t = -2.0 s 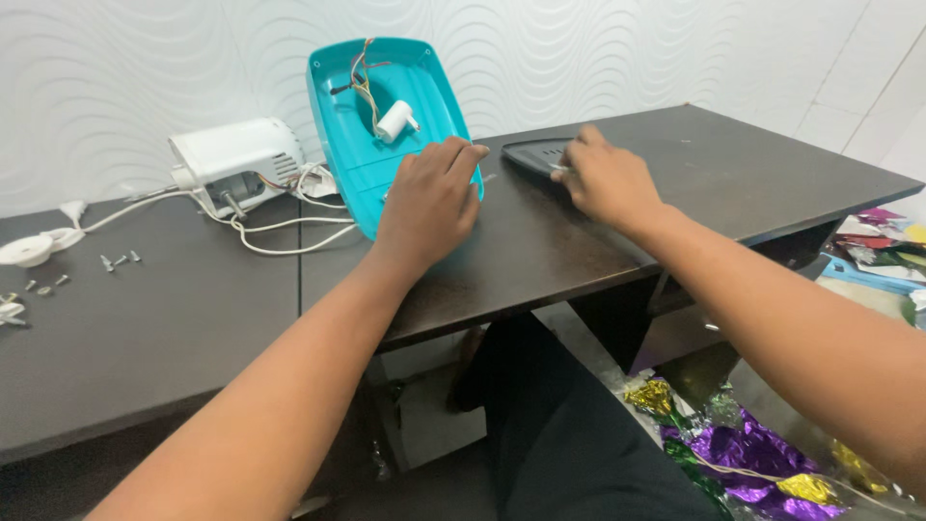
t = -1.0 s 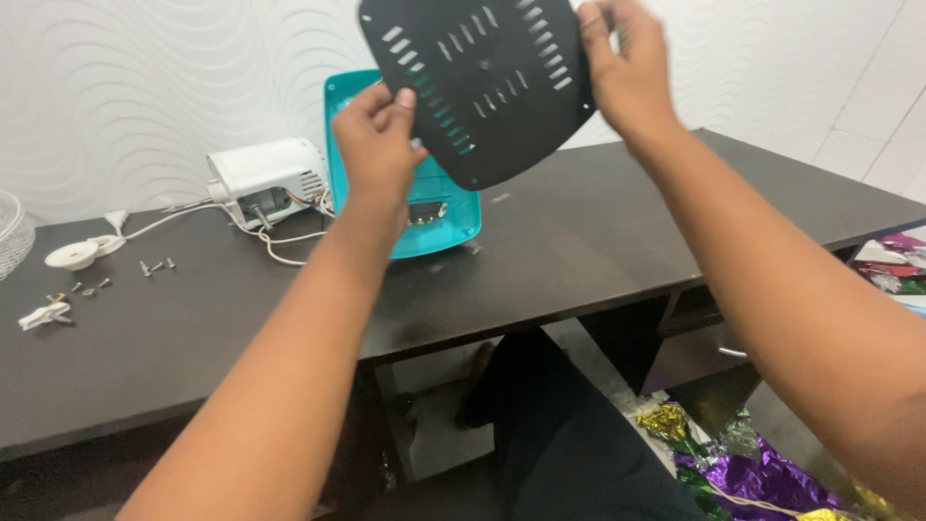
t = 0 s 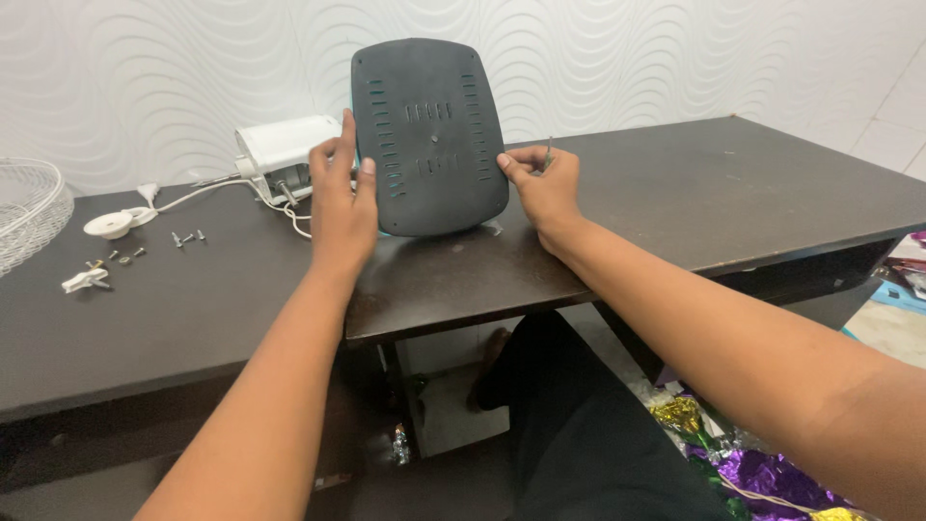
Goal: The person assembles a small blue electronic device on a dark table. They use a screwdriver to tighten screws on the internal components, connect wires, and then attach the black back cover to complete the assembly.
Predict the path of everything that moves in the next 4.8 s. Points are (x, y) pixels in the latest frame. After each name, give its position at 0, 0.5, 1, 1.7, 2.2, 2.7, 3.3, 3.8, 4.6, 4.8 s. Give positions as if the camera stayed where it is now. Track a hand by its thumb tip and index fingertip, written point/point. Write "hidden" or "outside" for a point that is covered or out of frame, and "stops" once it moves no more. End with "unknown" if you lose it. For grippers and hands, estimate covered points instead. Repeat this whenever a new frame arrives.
black vented cover plate: (433, 137) (429, 142) (433, 138) (441, 149) (442, 158) (442, 158) (428, 145) (417, 139) (417, 135) (419, 132)
small green screwdriver: (547, 158) (550, 158) (541, 163) (534, 147) (540, 81) (461, 61) (374, 39) (525, 86) (536, 183) (539, 175)
left hand: (367, 165)/(347, 114) (437, 244)/(326, 120) (435, 232)/(335, 130) (408, 205)/(371, 149) (411, 213)/(376, 155) (411, 212)/(371, 153) (402, 203)/(360, 147) (392, 199)/(353, 152) (391, 190)/(352, 161) (429, 220)/(323, 146)
right hand: (502, 159)/(503, 160) (500, 159)/(502, 158) (500, 160)/(509, 160) (493, 141)/(497, 121) (492, 67)/(480, 74) (394, 110)/(393, 65) (362, 85)/(367, 45) (494, 79)/(492, 97) (511, 161)/(484, 166) (513, 154)/(493, 168)

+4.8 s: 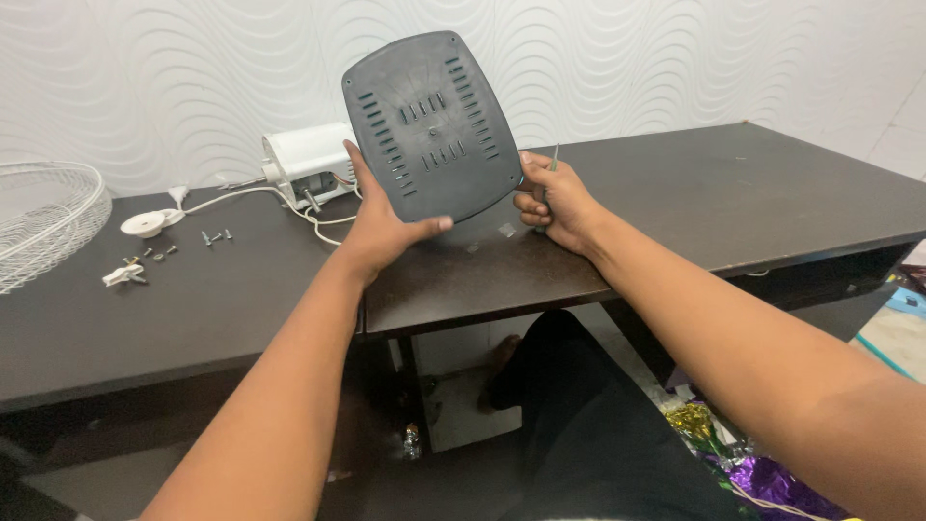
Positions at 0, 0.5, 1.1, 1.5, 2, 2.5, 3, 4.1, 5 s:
black vented cover plate: (433, 132) (436, 127) (431, 126) (440, 127) (449, 117) (452, 139) (458, 143) (486, 104) (442, 128)
teal plastic fan base: hidden hidden hidden (440, 133) (447, 125) (449, 144) (450, 147) (457, 154) (457, 154)
small green screwdriver: (550, 174) (556, 176) (551, 188) (552, 186) (552, 185) (545, 167) (477, 34) hidden (571, 170)
left hand: (441, 217)/(340, 146) (445, 226)/(336, 143) (447, 222)/(336, 141) (441, 223)/(349, 134) (423, 207)/(368, 132) (439, 226)/(367, 134) (441, 225)/(375, 126) (367, 165)/(347, 139) (391, 144)/(386, 159)
right hand: (524, 153)/(505, 167) (529, 151)/(515, 171) (522, 160)/(510, 173) (524, 166)/(524, 177) (526, 165)/(521, 176) (516, 175)/(516, 151) (451, 75)/(457, 28) (539, 21)/(552, 36) (522, 160)/(519, 165)

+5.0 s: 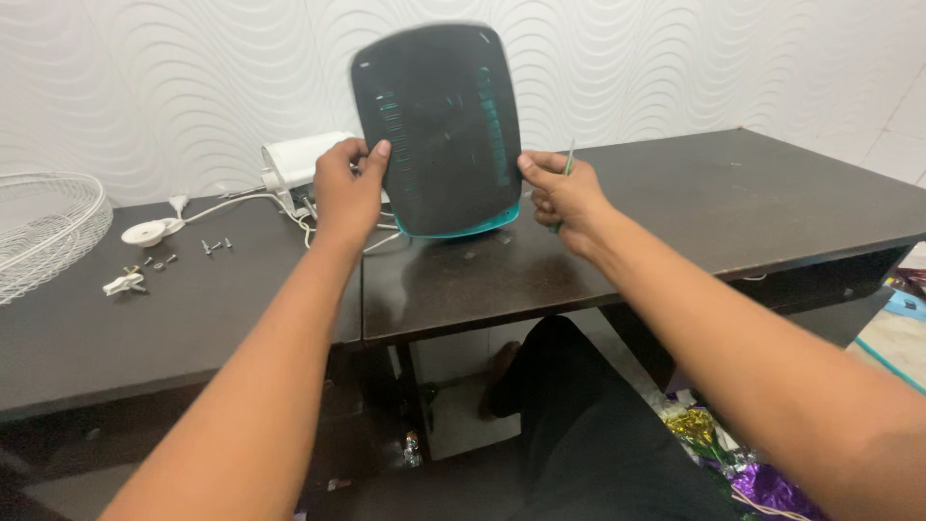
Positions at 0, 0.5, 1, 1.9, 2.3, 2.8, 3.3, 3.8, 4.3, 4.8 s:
black vented cover plate: (437, 130) (451, 139) (456, 112) (441, 113) (463, 132) (481, 139) (469, 130) (467, 129) (463, 134) (460, 139)
small green screwdriver: (567, 171) (560, 161) (569, 90) (570, 132) (570, 150) (578, 156) (565, 152) stops
left hand: (386, 146)/(382, 162) (389, 146)/(376, 137) (406, 166)/(384, 159) (427, 202)/(428, 200) (443, 207)/(445, 209) (394, 153)/(380, 134) (402, 161)/(387, 119) (396, 159)/(385, 116) (396, 157)/(385, 117) (414, 165)/(383, 115)
right hand: (518, 162)/(515, 166) (515, 164)/(518, 164) (530, 92)/(531, 90) unknown

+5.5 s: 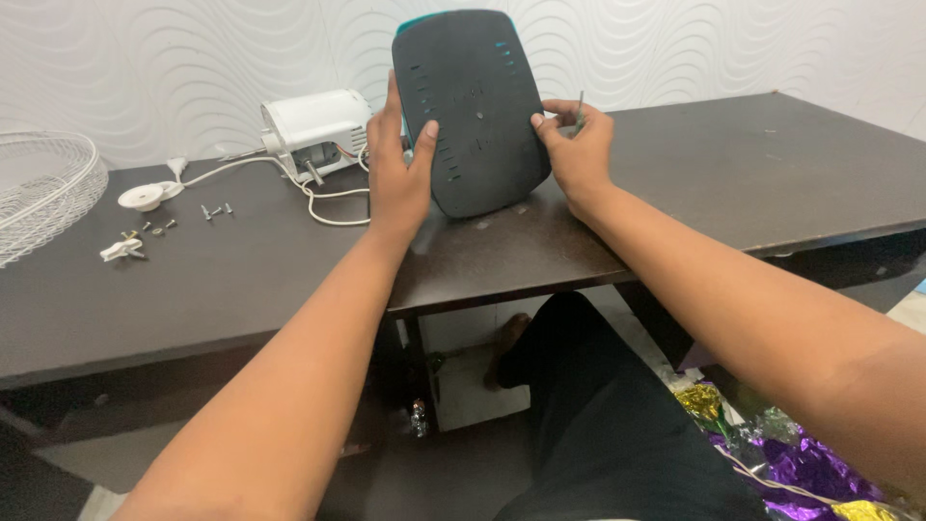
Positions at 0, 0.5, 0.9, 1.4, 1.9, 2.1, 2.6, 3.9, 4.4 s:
black vented cover plate: (475, 114) (485, 92) (482, 98) (481, 113) (473, 109) (470, 108) (462, 107) (479, 112) (479, 112)
teal plastic fan base: (469, 113) (483, 123) (482, 126) (474, 121) (468, 114) (466, 112) hidden (471, 114) (471, 114)
small green screwdriver: (579, 119) (586, 121) (587, 123) (582, 122) (576, 119) (573, 119) (561, 127) (578, 131) (388, 214)
left hand: (431, 125)/(392, 73) (430, 89)/(399, 35) (421, 93)/(387, 46) (425, 109)/(390, 64) (417, 112)/(395, 90) (413, 113)/(391, 91) (406, 113)/(376, 93) (287, 176)/(261, 146) (240, 211)/(218, 187)
right hand: (537, 117)/(542, 107) (546, 126)/(553, 94) (542, 126)/(549, 95) (539, 132)/(544, 107) (534, 128)/(539, 102) (532, 126)/(538, 100) (525, 125)/(533, 92) (547, 109)/(553, 103) (357, 224)/(358, 212)

